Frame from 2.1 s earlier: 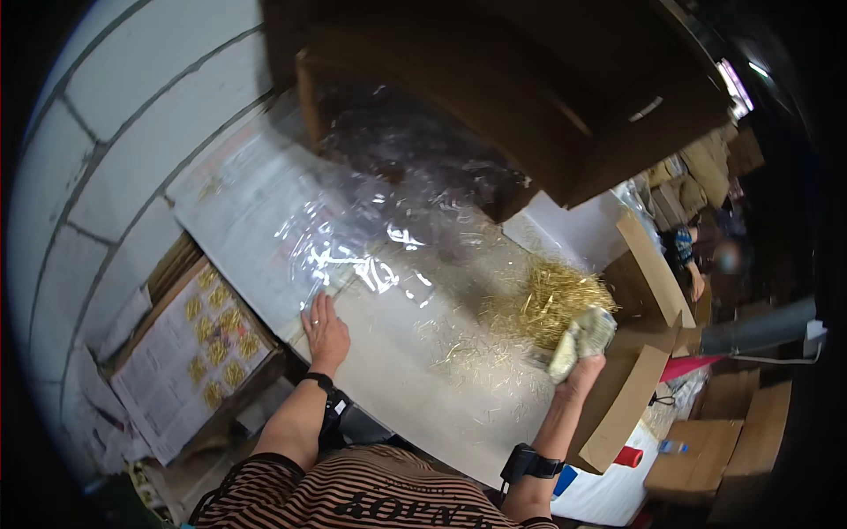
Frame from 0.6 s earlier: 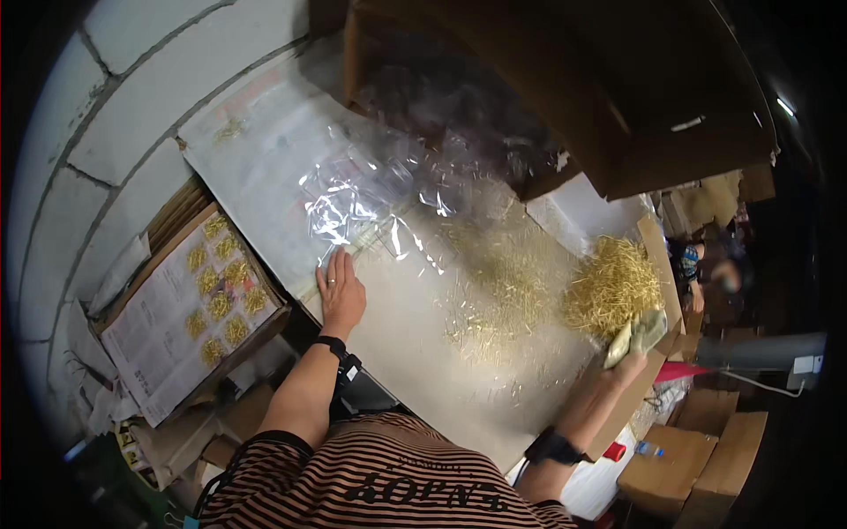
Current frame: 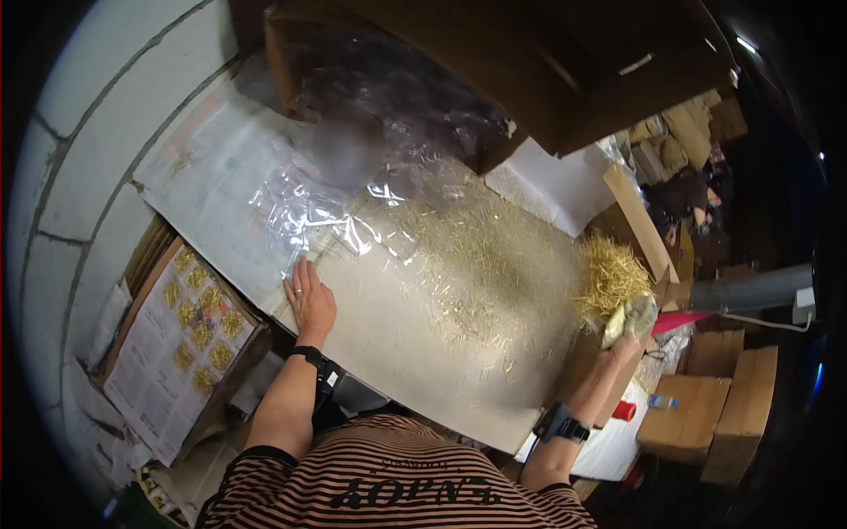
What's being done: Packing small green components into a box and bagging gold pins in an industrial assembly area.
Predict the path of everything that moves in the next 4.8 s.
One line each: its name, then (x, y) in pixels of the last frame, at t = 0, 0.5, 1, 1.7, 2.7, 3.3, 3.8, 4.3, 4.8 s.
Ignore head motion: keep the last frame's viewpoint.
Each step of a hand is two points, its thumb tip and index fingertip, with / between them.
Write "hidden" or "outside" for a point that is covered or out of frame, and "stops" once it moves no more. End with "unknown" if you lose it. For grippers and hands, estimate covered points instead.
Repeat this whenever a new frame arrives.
clump of gold pins on a cloth-wrapped holder: (615, 286) (607, 299) (594, 310) (643, 301) (585, 279) stops
black smartphone: hidden hidden hidden hidden (544, 431) (544, 431) (544, 431) (544, 431) (556, 404)
small clear plastic tray: hidden hidden hidden hidden hidden hidden (339, 414) (318, 402) (307, 392)
left hand: (322, 287)/(309, 263) (319, 287)/(308, 262) (317, 288)/(306, 264) (311, 285)/(301, 262) (295, 280)/(289, 258) (338, 341)/(346, 336) (328, 424)/(335, 426) (313, 394)/(322, 387) (284, 346)/(291, 331)
right hand: (635, 307)/(637, 301) (625, 320)/(624, 318) (613, 333)/(614, 330) (660, 328)/(657, 320) (552, 369)/(557, 364) (474, 379)/(502, 380) (361, 404)/(370, 393) (350, 410)/(354, 402) (528, 399)/(551, 407)

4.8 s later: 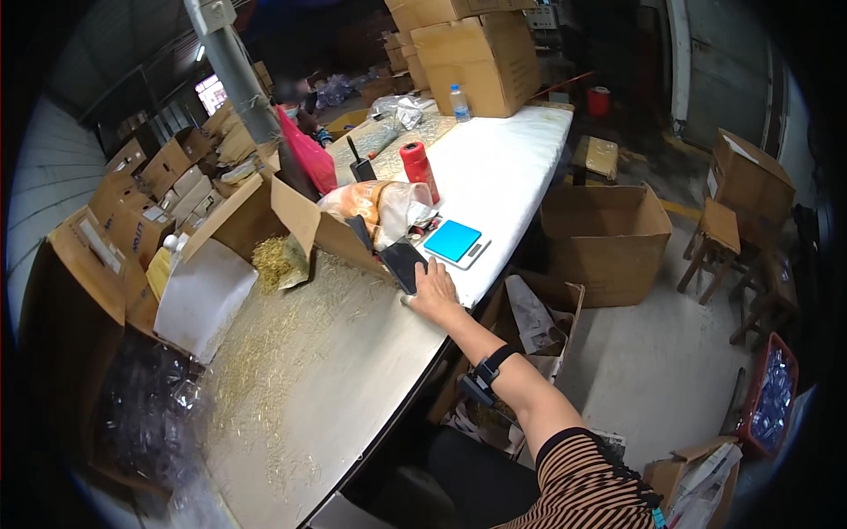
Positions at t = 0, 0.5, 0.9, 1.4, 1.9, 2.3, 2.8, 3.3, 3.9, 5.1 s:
black smartphone: (404, 264) (388, 254) (401, 265) stops
left hand: outside outside outside outside outside outside outside (385, 526)/(402, 516) (384, 525)/(404, 515) outside
right hand: (407, 302)/(421, 267) (403, 277)/(402, 245) (422, 333)/(407, 323) outside (334, 475)/(305, 465) (371, 299)/(374, 273) (299, 450)/(294, 413) (286, 470)/(278, 443) (354, 514)/(322, 507) outside

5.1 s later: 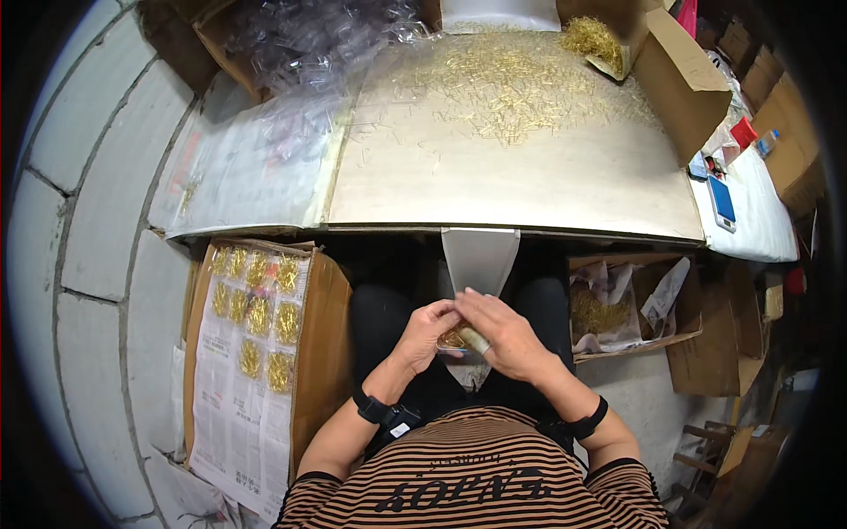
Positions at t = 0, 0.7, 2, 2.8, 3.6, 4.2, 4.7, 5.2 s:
small clear plastic tray: (454, 339) (432, 336) (469, 332) (444, 331) (459, 332) (474, 329) (450, 344) (443, 328)
left hand: (456, 312)/(466, 311) (419, 319)/(433, 323) (455, 303)/(473, 307) (432, 313)/(445, 311) (442, 311)/(457, 316) (459, 302)/(477, 307) (441, 320)/(456, 324) (429, 304)/(447, 302)
right hand: (474, 332)/(465, 300) (513, 157)/(513, 134) (526, 316)/(513, 294) (477, 323)/(474, 327) (515, 244)/(497, 214) (532, 320)/(512, 297) (516, 330)/(501, 308) (472, 352)/(457, 325)

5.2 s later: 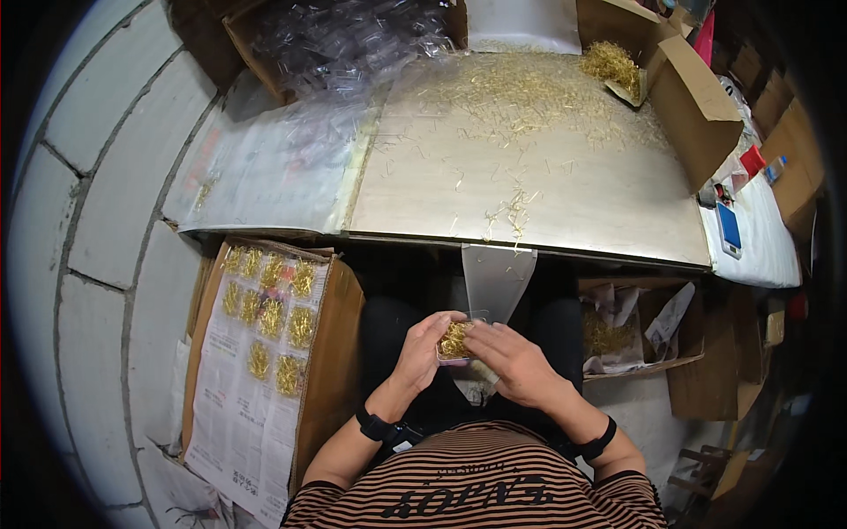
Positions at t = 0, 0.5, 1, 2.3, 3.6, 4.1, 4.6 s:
small clear plastic tray: (457, 341) (453, 334) (457, 349) (483, 345) (485, 343) (476, 351) (456, 346)
left hand: (444, 317)/(461, 316) (426, 311)/(452, 311) (435, 322)/(460, 326) (477, 327)/(486, 325) (466, 315)/(482, 323) (463, 325)/(482, 336) (457, 351)/(465, 321)
right hand: (484, 366)/(471, 339) (510, 338)/(505, 315) (479, 330)/(482, 324) (461, 188)/(459, 164) (461, 237)/(456, 207) (540, 349)/(529, 322) (486, 353)/(467, 328)

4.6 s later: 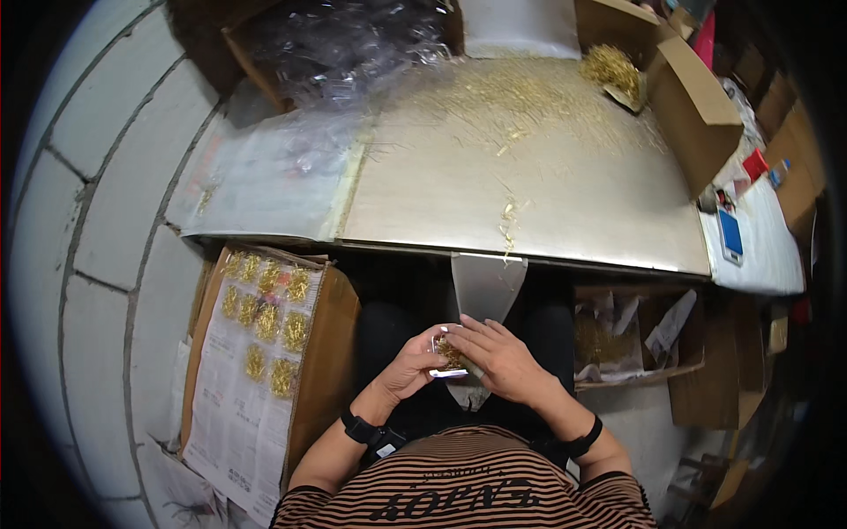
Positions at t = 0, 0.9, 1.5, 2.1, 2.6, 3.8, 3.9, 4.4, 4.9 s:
small clear plastic tray: (449, 353) (287, 337) (251, 340) (238, 346) stops
small clear plastic tray: hidden hidden hidden hidden (355, 154) (472, 354) (479, 352) (481, 345) (470, 355)
left hand: (448, 359)/(459, 329) (253, 326)/(274, 321) (234, 341)/(239, 339) (336, 173)/(332, 178) (357, 148)/(347, 148) (467, 328)/(482, 328) (467, 327)/(487, 329) (466, 321)/(485, 327) (458, 324)/(475, 329)
right hand: (477, 362)/(458, 336) (517, 318)/(504, 309) (479, 327)/(465, 317) (510, 341)/(492, 313) (583, 289)/(572, 263) (493, 196)/(500, 171) (487, 228)/(497, 200) (533, 308)/(524, 279) (521, 176)/(516, 151)

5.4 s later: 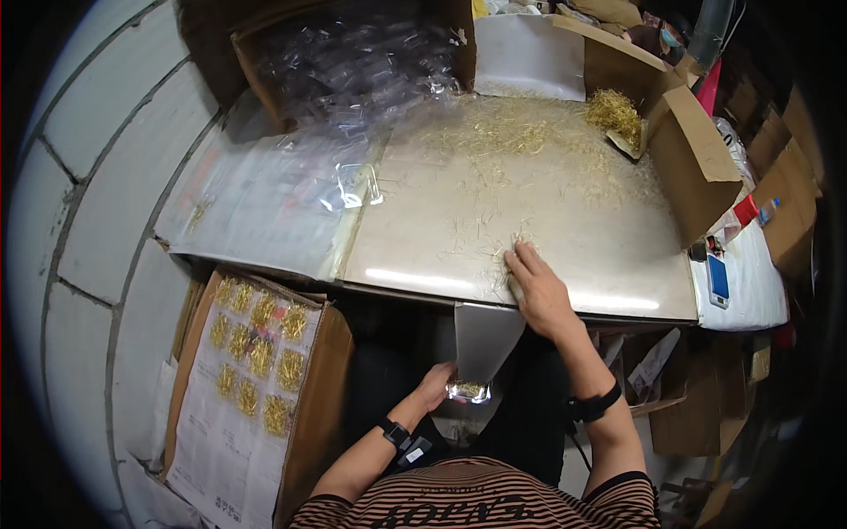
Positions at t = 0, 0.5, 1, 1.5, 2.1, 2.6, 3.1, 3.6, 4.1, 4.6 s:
small clear plastic tray: (467, 390) (473, 384) (455, 400) (456, 386) (456, 389) (453, 385) (435, 381) (471, 390) (470, 393) (453, 395)
left hand: (458, 363)/(473, 367) (459, 358)/(477, 364) (447, 374)/(464, 382) (440, 357)/(460, 361) (446, 360)/(464, 362) (441, 360)/(456, 364) (423, 367)/(432, 362) (458, 362)/(472, 366) (458, 364)/(477, 374) (445, 372)/(460, 376)
right hand: (516, 280)/(512, 253) (528, 384)/(520, 360) (514, 408)/(505, 388) (453, 412)/(455, 372) (476, 384)/(465, 360) (462, 387)/(458, 353) (505, 343)/(510, 313) (460, 281)/(463, 251) (530, 401)/(518, 382) (480, 416)/(469, 388)

